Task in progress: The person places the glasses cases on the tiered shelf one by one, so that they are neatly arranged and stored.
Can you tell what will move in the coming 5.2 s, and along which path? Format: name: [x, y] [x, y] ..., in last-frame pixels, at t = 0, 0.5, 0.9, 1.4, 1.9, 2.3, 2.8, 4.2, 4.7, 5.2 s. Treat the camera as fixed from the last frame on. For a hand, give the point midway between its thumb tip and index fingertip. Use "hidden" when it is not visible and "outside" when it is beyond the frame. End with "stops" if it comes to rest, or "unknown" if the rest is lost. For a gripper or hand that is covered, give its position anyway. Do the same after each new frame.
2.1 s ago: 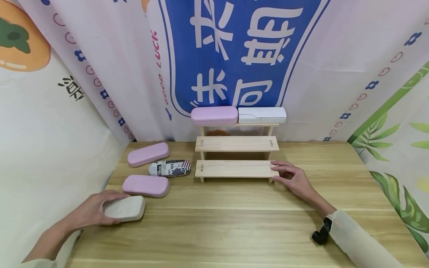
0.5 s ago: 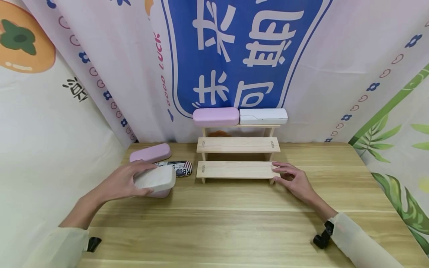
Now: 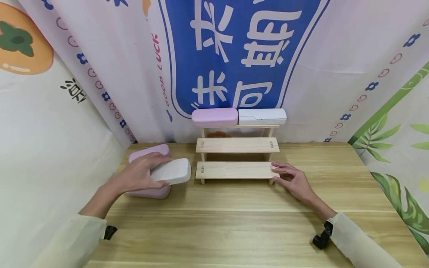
off-white rounded glasses case: [170, 172] [186, 164] [200, 158] [214, 154] [226, 148] [235, 144] [247, 141] [267, 143] stops
left hand: [165, 171] [181, 163] [194, 159] [208, 155] [221, 149] [230, 145] [242, 142] [261, 142] stops

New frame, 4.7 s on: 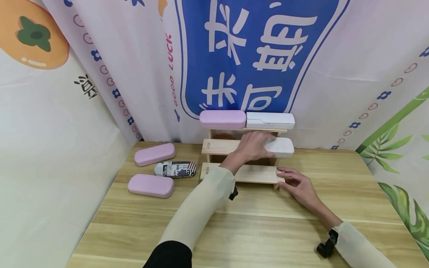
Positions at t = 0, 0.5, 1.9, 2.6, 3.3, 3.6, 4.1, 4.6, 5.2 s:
left hand: [269, 146] [271, 145] [270, 145] [265, 144] [254, 149] [244, 151] [229, 157] [206, 163] [188, 168]

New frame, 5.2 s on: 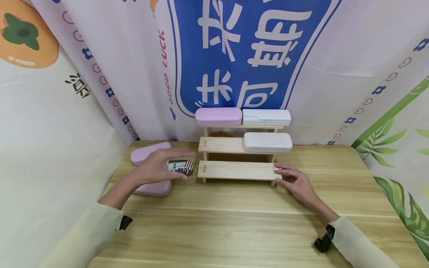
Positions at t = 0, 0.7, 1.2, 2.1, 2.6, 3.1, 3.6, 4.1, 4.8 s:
left hand: [184, 167] [171, 171] [156, 178] [146, 183] [144, 183] stops

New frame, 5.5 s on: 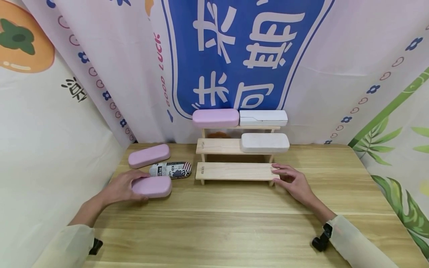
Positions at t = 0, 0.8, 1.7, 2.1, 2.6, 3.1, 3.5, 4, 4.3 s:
pink glasses case: [150, 186] [158, 178] [169, 167] [175, 162] [184, 155] [192, 150] [198, 147] [206, 144] [208, 144]
left hand: [144, 186] [151, 179] [161, 168] [168, 164] [176, 157] [185, 152] [192, 148] [199, 146] [202, 146]

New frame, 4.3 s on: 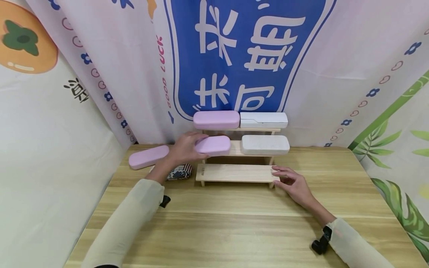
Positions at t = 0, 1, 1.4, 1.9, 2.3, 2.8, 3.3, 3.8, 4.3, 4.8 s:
pink glasses case: [209, 145] [216, 145] stops
left hand: [203, 147] [210, 146] [213, 145] [214, 144] [214, 145] [209, 146] [199, 147] [185, 151] [172, 158] [167, 167]

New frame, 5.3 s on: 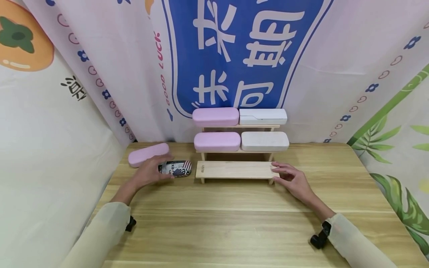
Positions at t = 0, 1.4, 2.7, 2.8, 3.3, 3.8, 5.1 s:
newspaper-print glasses case: [172, 168] [170, 169] [182, 168] [184, 168] [197, 169] [208, 170] [235, 171]
left hand: [168, 168] [166, 169] [176, 169] [178, 169] [190, 170] [202, 170] [229, 171]

